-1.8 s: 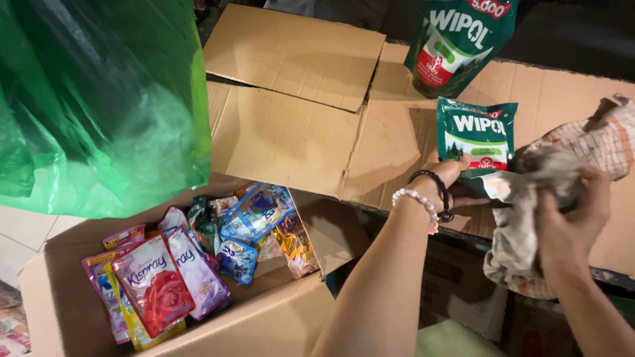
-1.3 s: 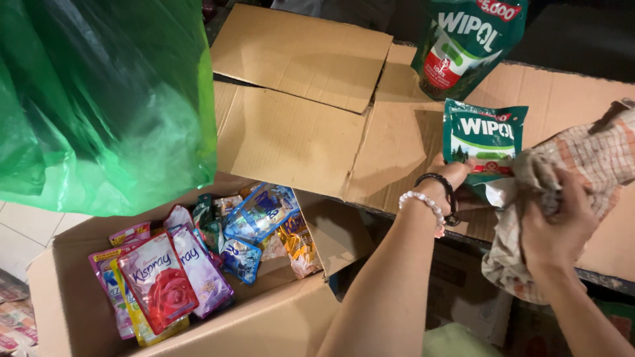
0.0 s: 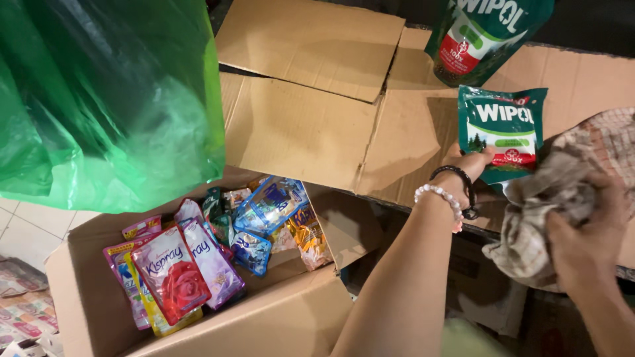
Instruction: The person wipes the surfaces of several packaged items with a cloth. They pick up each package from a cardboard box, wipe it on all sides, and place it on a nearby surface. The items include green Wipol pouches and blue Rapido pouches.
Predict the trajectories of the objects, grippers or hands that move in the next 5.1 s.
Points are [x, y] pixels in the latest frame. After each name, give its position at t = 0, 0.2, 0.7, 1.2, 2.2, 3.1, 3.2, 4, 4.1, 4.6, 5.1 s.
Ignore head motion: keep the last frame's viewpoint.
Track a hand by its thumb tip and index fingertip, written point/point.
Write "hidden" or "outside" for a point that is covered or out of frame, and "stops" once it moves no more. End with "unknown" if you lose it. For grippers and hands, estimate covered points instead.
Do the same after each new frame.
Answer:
green Wipol pouch: [500, 134] [499, 135] [504, 132] [503, 132] [479, 130] [479, 130] [480, 131] [479, 180] [475, 184] [497, 125] [496, 136]
checkered cloth: [561, 198] [566, 197] [557, 197] [551, 196] [544, 180] [563, 150] [565, 151] [548, 147] [544, 148] [559, 179] [582, 182]
left hand: [493, 151]/[478, 142] [494, 147]/[484, 138] [495, 149]/[480, 140] [496, 150]/[482, 140] [487, 147]/[480, 136] [481, 136]/[480, 142] [484, 137]/[481, 144] [442, 114]/[463, 109] [437, 111]/[460, 110] [462, 111]/[480, 123] [485, 129]/[474, 135]
right hand: [555, 221]/[581, 186] [584, 194]/[599, 171] [552, 206]/[581, 171] [589, 186]/[567, 173] [519, 139]/[520, 115] [512, 107]/[517, 90] [517, 107]/[524, 88] [474, 122]/[474, 101] [465, 132]/[467, 113] [486, 204]/[485, 184] [530, 212]/[529, 180]

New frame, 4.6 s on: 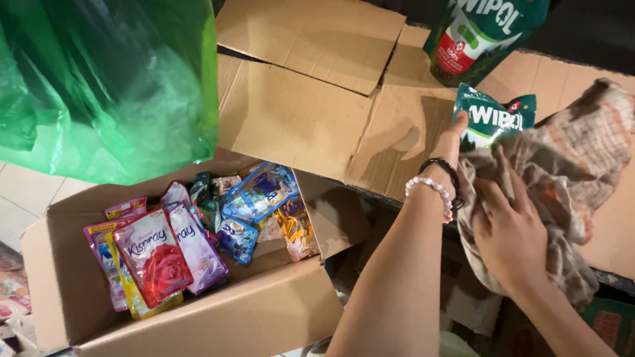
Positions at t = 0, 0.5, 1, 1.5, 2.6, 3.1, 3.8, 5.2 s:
green Wipol pouch: [493, 129] [491, 140] [507, 130] [499, 148] hidden [471, 171] [466, 171] hidden
checkered cloth: [551, 183] [572, 189] [597, 178] [598, 172] [548, 167] [569, 176] [566, 183] [542, 181]
left hand: [460, 113]/[476, 126] [481, 133]/[470, 138] [503, 118]/[492, 114] [517, 179]/[521, 153] [440, 204]/[445, 151] [478, 215]/[450, 135] [480, 214]/[444, 128] [473, 170]/[425, 114]
right hand: [479, 205]/[479, 186] [520, 216]/[522, 184] [611, 188]/[599, 182] [608, 188]/[601, 181] [453, 165]/[460, 142] [509, 136]/[520, 126] [506, 141]/[513, 131] [456, 188]/[463, 171]

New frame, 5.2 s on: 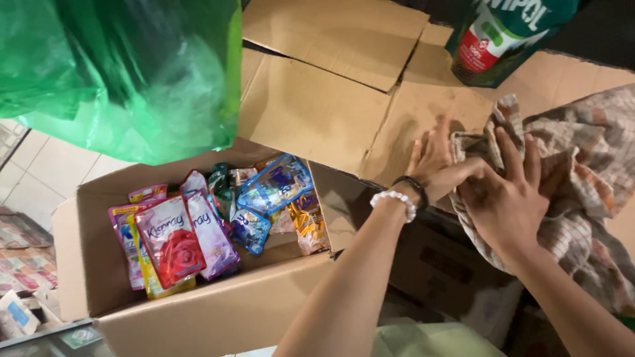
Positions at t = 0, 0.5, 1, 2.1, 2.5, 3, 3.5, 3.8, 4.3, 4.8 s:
green Wipol pouch: hidden [499, 134] [520, 173] [486, 187] [512, 174] [503, 169] [499, 167] [492, 158] [473, 183] [502, 156]
checkered cloth: [556, 178] [554, 181] [592, 223] [557, 166] [584, 184] [581, 194] [597, 183] [584, 180] [566, 162] [576, 185]
left hand: [487, 165]/[440, 110] [488, 159]/[473, 136] [507, 204]/[481, 140] [474, 158]/[461, 156] [474, 161]/[466, 162] [475, 158]/[468, 154] [492, 141]/[482, 140] [479, 135]/[471, 132] [467, 142]/[470, 125] [477, 128]/[468, 133]
right hand: [468, 184]/[476, 167] [477, 216]/[487, 206] [568, 169]/[578, 162] [532, 150]/[538, 148] [570, 139]/[577, 125] [544, 174]/[551, 159] [543, 170]/[548, 156] [541, 151]/[543, 143] [499, 133]/[510, 118] [559, 138]/[571, 122]

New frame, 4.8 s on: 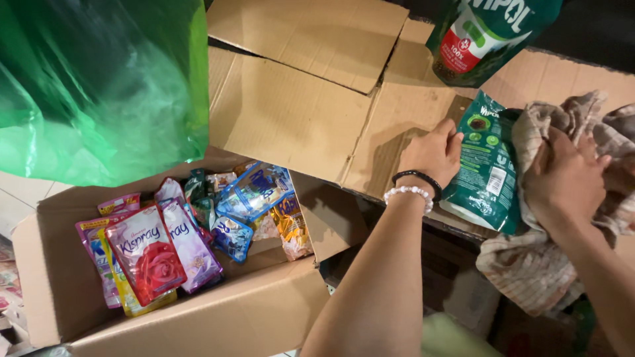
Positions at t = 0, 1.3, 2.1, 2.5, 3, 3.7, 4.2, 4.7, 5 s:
green Wipol pouch: [486, 164] [469, 179] [471, 181] [486, 115] [490, 147] [476, 147] [424, 45] [452, 73] [462, 64]
checkered cloth: [561, 193] [540, 180] [544, 190] [540, 191] [537, 197] [566, 190] [563, 193] [570, 191] [573, 194]
left hand: [461, 134]/[452, 139] [455, 134]/[449, 138] [457, 135]/[453, 132] [452, 130]/[449, 127] [455, 125]/[448, 130] [455, 121]/[450, 127] [441, 83]/[434, 80] [487, 118]/[486, 100] [504, 100]/[502, 74]
right hand: [544, 145]/[556, 128] [480, 126]/[483, 100] [516, 120]/[522, 124] [473, 174]/[479, 145] [512, 204]/[518, 178] [531, 158]/[546, 142] [528, 156]/[544, 144] [526, 154]/[538, 144] [524, 151]/[536, 141]

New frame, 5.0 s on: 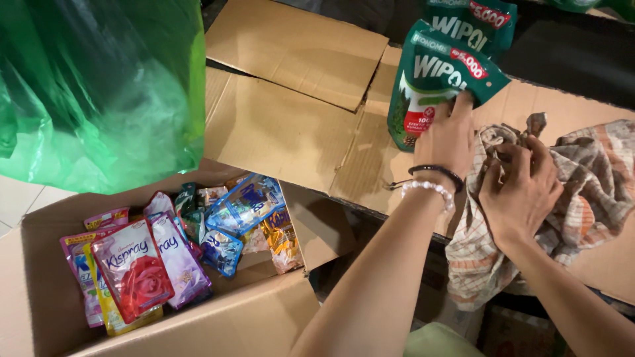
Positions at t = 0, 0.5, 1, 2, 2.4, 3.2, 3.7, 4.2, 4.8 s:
green Wipol pouch: [439, 87] [444, 72] [453, 72] [458, 70] stops
checkered cloth: [536, 203] [540, 203] [541, 201] [546, 200] [541, 200] [482, 232] [486, 222] stops
left hand: [472, 119]/[469, 95] [472, 104]/[477, 83] [447, 142]/[454, 103] [443, 156]/[442, 128] [440, 156]/[439, 127] [346, 199]/[348, 181] [258, 223]/[249, 208] [211, 226]/[208, 224] [199, 209]/[191, 216]
right hand: [493, 166]/[503, 156] [493, 166]/[502, 156] [492, 162]/[502, 155] [490, 160]/[497, 153] [491, 159]/[497, 152] [446, 171]/[462, 157] [234, 247]/[232, 237] [185, 243]/[192, 236] [181, 208]/[186, 190]

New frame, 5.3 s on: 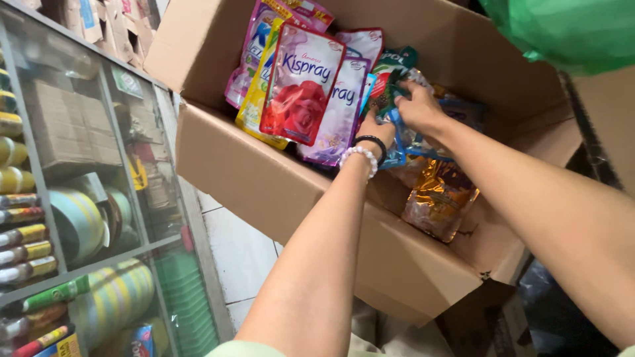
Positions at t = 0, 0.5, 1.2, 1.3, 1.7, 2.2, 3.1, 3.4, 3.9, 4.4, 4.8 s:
green Wipol pouch: [390, 77] [403, 68] [400, 137] [403, 152] [411, 210] [427, 239] [585, 307] outside outside outside outside
left hand: [394, 120]/[374, 106] [400, 121]/[385, 100] [372, 134]/[380, 143] [374, 144]/[385, 154] [376, 160]/[401, 181] [393, 201]/[414, 207] [548, 254]/[580, 263] outside outside outside outside
right hand: [396, 97]/[400, 82] [408, 90]/[412, 93] [426, 148]/[430, 154] [432, 166]/[434, 171] [451, 235]/[454, 243] [489, 299]/[488, 309] outside outside outside outside outside

